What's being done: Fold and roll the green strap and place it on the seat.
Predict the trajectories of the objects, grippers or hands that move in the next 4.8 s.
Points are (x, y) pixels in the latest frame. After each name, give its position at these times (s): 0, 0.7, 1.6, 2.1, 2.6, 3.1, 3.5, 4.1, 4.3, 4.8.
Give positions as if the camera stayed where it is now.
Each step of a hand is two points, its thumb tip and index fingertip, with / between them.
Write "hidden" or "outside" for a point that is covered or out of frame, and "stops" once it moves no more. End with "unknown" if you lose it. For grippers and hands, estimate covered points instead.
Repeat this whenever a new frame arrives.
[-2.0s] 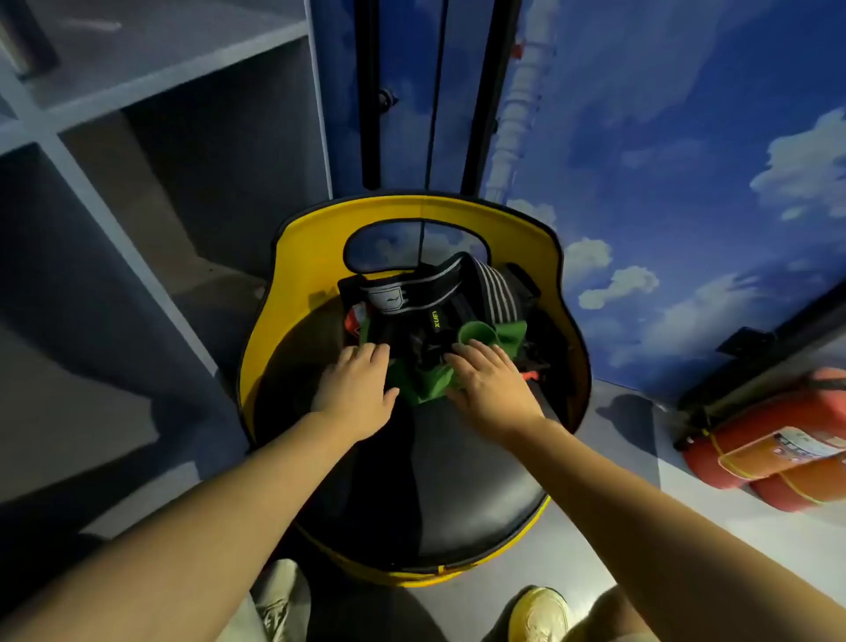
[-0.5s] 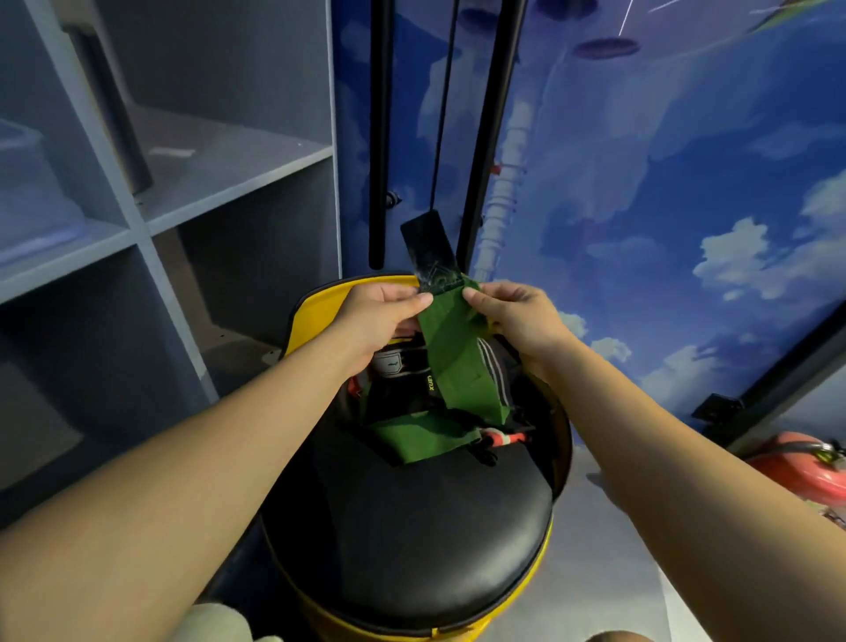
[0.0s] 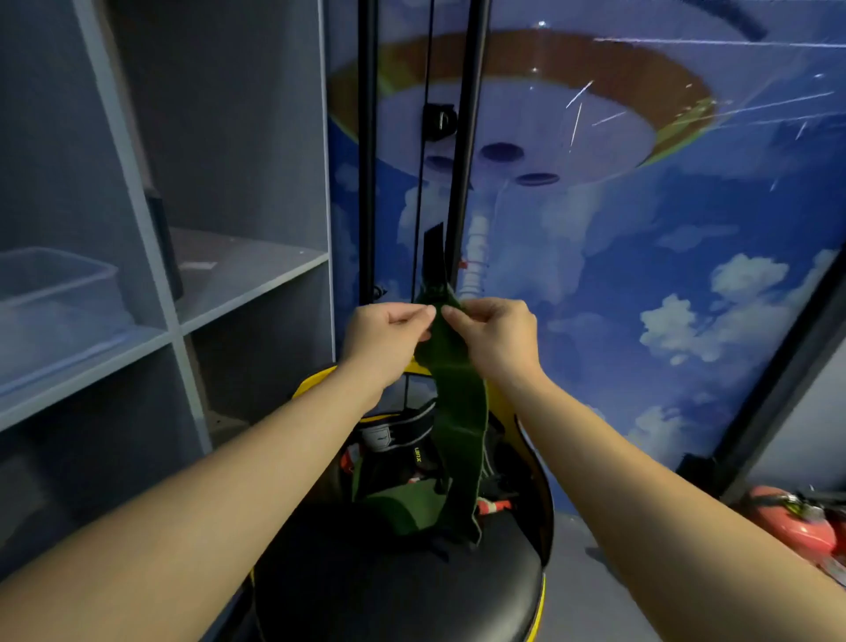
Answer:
green XTEP wrist strap: (460, 413) (408, 413) (412, 499) (377, 554) (366, 544) (352, 555) (350, 574) (349, 570) (352, 564) (356, 555)
green XTEP wrist strap: (403, 507) (403, 507) (403, 507) (403, 507) (403, 507) (403, 507) (383, 478) (388, 482) (386, 465) (396, 429)
left hand: (431, 311)/(435, 312) (402, 270)/(410, 273) (393, 355)/(407, 364) (360, 431)/(360, 428) (364, 447)/(363, 445) (330, 479)/(326, 477) (320, 495)/(311, 493) (316, 491)/(316, 488) (319, 485)/(318, 483) (334, 470)/(335, 467)
right hand: (448, 304)/(449, 309) (467, 288)/(453, 280) (446, 353)/(446, 365) (394, 426)/(401, 436) (388, 444)/(389, 453) (413, 487)/(410, 486) (387, 510)/(386, 477) (387, 495)/(388, 484) (396, 468)/(397, 459) (428, 424)/(427, 423)

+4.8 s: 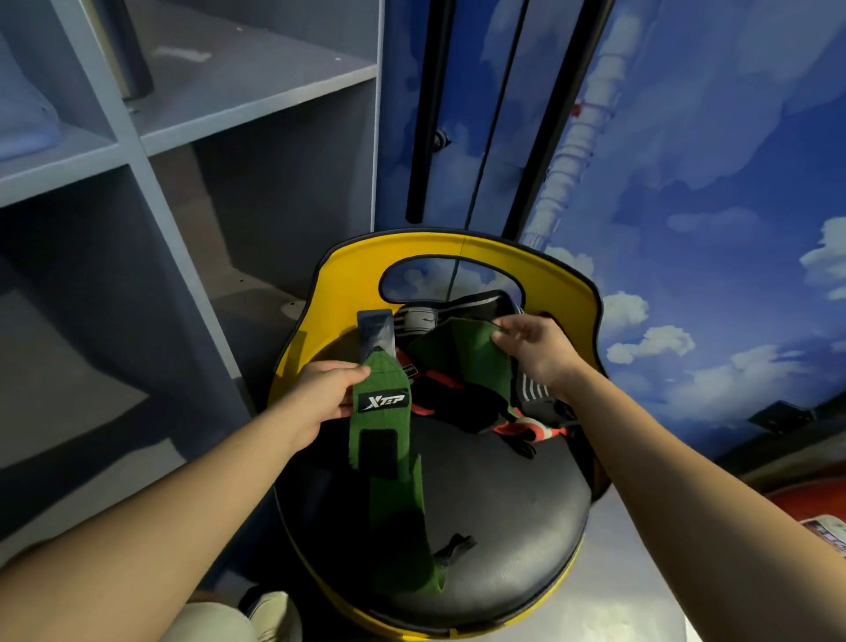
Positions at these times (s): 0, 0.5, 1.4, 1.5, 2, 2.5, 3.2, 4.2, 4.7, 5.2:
green XTEP wrist strap: (389, 474) (390, 475) (379, 470) (378, 470) (385, 470) (384, 450) (408, 430) (405, 432) (410, 394) (405, 392)
green XTEP wrist strap: (473, 355) (468, 405) (437, 455) (436, 456) (465, 443) (481, 373) (470, 384) (441, 398) (455, 389) (481, 397)
black strap with teal stripe: hidden hidden hidden hidden (437, 414) (461, 442) (511, 409) (512, 389) (525, 407) (525, 407)
left hand: (369, 372)/(369, 369) (373, 372)/(374, 370) (347, 368)/(346, 366) (347, 366)/(346, 365) (357, 358)/(355, 355) (368, 321)/(363, 321) (417, 286)/(419, 288) (441, 298)/(421, 284) (410, 295)/(409, 292) (407, 238)/(390, 229)
right hand: (493, 334)/(491, 331) (476, 396)/(482, 383) (393, 348)/(409, 352) (401, 347)/(411, 349) (438, 339)/(434, 340) (497, 249)/(492, 249) (470, 273)/(467, 269) (481, 269)/(473, 294) (492, 270)/(485, 267) (517, 260)/(510, 251)

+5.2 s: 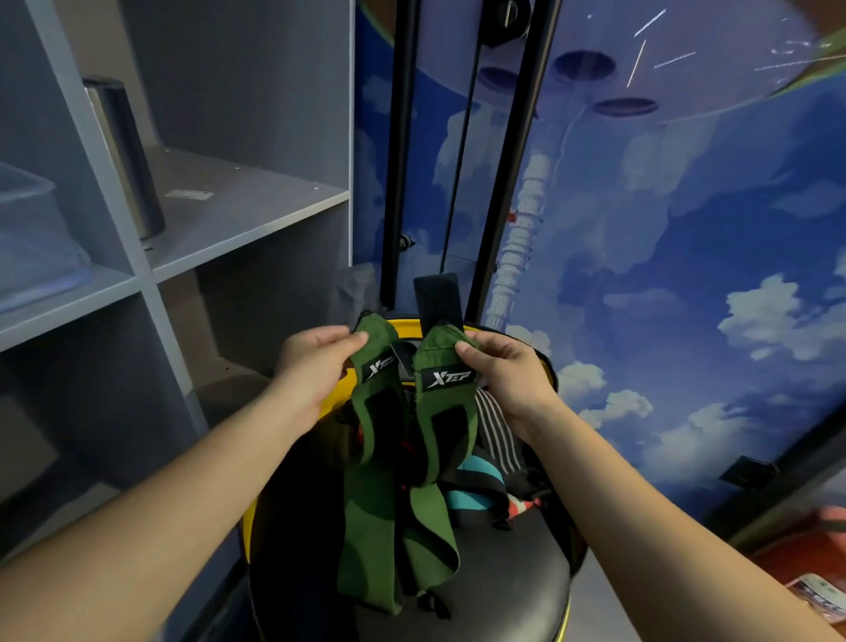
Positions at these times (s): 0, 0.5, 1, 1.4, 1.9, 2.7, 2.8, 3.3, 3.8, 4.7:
green XTEP wrist strap: (371, 470) (361, 470) (366, 480) (368, 508) (372, 542) (376, 534) (377, 513) (369, 531) (354, 507) (413, 513)
green XTEP wrist strap: (434, 470) (432, 466) (417, 469) (406, 481) (400, 490) (411, 480) (417, 473) (390, 478) (401, 487) (475, 498)
black strap with teal stripe: (476, 482) (476, 482) (476, 482) (469, 471) (463, 474) (473, 463) (477, 460) (482, 454) (487, 482) (487, 482)
left hand: (369, 334)/(356, 326) (397, 345)/(396, 338) (377, 345)/(380, 342) (365, 359)/(369, 352) (362, 366)/(368, 356) (354, 350)/(352, 348) (342, 351)/(352, 345) (331, 351)/(343, 349) (363, 373)/(359, 361) (426, 319)/(431, 296)
right hand: (460, 347)/(453, 341) (433, 347)/(426, 344) (445, 364)/(436, 362) (428, 407)/(410, 393) (405, 421)/(407, 411) (422, 405)/(426, 410) (431, 404)/(432, 408) (474, 382)/(478, 393) (458, 377)/(455, 366) (497, 311)/(497, 312)

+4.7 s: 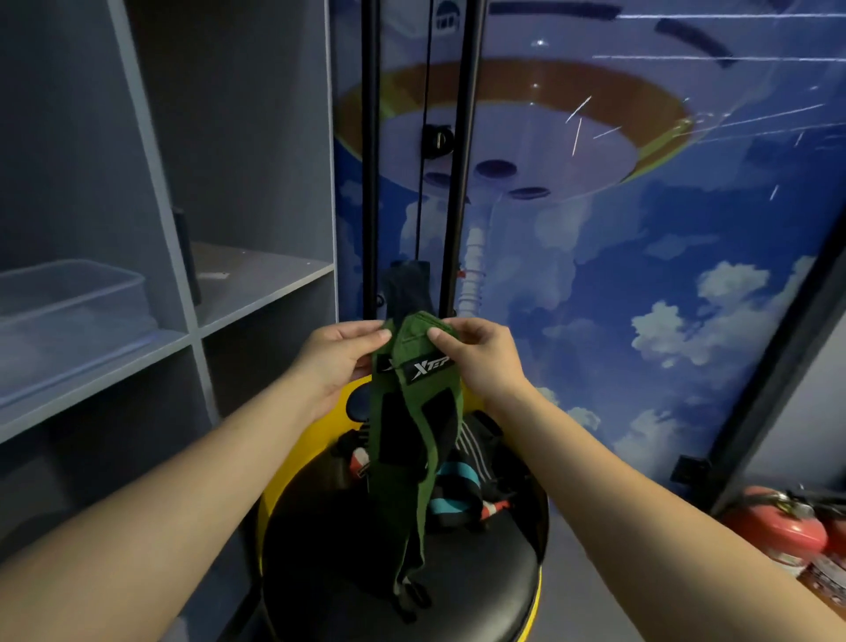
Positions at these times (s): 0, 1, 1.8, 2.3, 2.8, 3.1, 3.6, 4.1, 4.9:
green XTEP wrist strap: (389, 463) (368, 453) (385, 458) (415, 453) (393, 424) (398, 420) (430, 437) (433, 478) (403, 529)
green XTEP wrist strap: (428, 450) (420, 455) (409, 449) (421, 449) (414, 425) (423, 456) (436, 445) (440, 486) (406, 531)
left hand: (389, 339)/(392, 326) (374, 301)/(367, 294) (394, 286)/(407, 275) (392, 288)/(400, 277) (406, 265)/(420, 245) (386, 249)/(374, 235) (401, 268)/(415, 269) (403, 287)/(413, 301) (391, 413)/(386, 414)
right hand: (430, 330)/(431, 331) (447, 290)/(433, 287) (441, 278)/(439, 275) (446, 275)/(464, 284) (419, 253)/(407, 278) (436, 258)/(423, 253) (461, 273)/(454, 273) (469, 284)/(464, 300) (418, 416)/(419, 422)

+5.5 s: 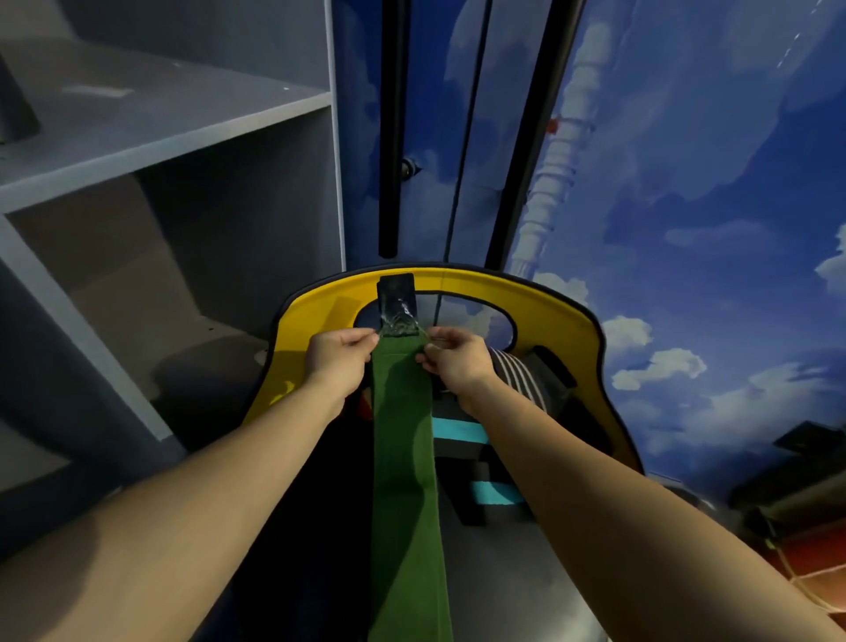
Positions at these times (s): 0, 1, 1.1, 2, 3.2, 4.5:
green XTEP wrist strap: (404, 483) outside outside (397, 598) (397, 625) (395, 606)
green XTEP wrist strap: (408, 487) outside outside (408, 597) (408, 624) (405, 601)
left hand: (373, 336)/(372, 329) (338, 580)/(351, 563) (336, 619)/(349, 598) outside outside outside
right hand: (429, 351)/(428, 338) (443, 598)/(424, 538) (443, 639)/(426, 576) outside outside outside

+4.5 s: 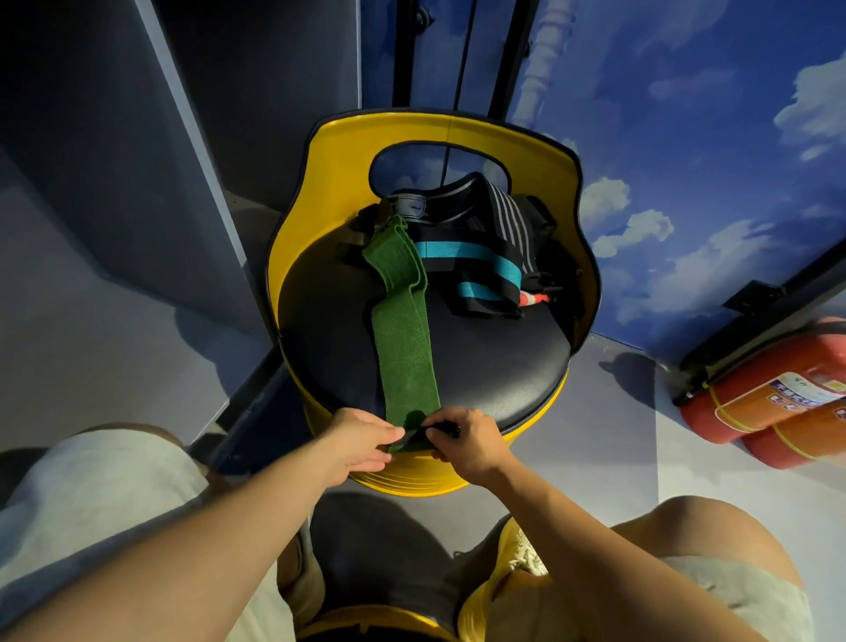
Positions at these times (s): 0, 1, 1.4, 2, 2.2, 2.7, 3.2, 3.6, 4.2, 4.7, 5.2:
green XTEP wrist strap: (403, 334) (400, 332) (402, 333) (401, 331) (402, 329) (401, 327) (404, 326) (405, 321) stops
green XTEP wrist strap: (410, 331) (408, 329) (410, 330) (409, 328) (409, 327) (408, 324) (412, 323) (412, 318) stops
left hand: (405, 434)/(395, 431) (400, 429)/(394, 425) (407, 415)/(399, 415) (402, 426)/(397, 408) (401, 419)/(400, 407) (400, 406)/(397, 405) (393, 421)/(397, 401) (393, 396)/(388, 391) (391, 400)/(382, 386) (389, 376)/(385, 369) (395, 396)/(388, 375)
right hand: (434, 430)/(424, 427) (425, 441)/(427, 421) (438, 430)/(433, 417) (431, 422)/(432, 410) (430, 415)/(429, 404) (435, 429)/(433, 405) (433, 418)/(432, 408) (434, 395)/(441, 393) (443, 403)/(443, 387) (433, 375)/(435, 370) (431, 397)/(434, 375)

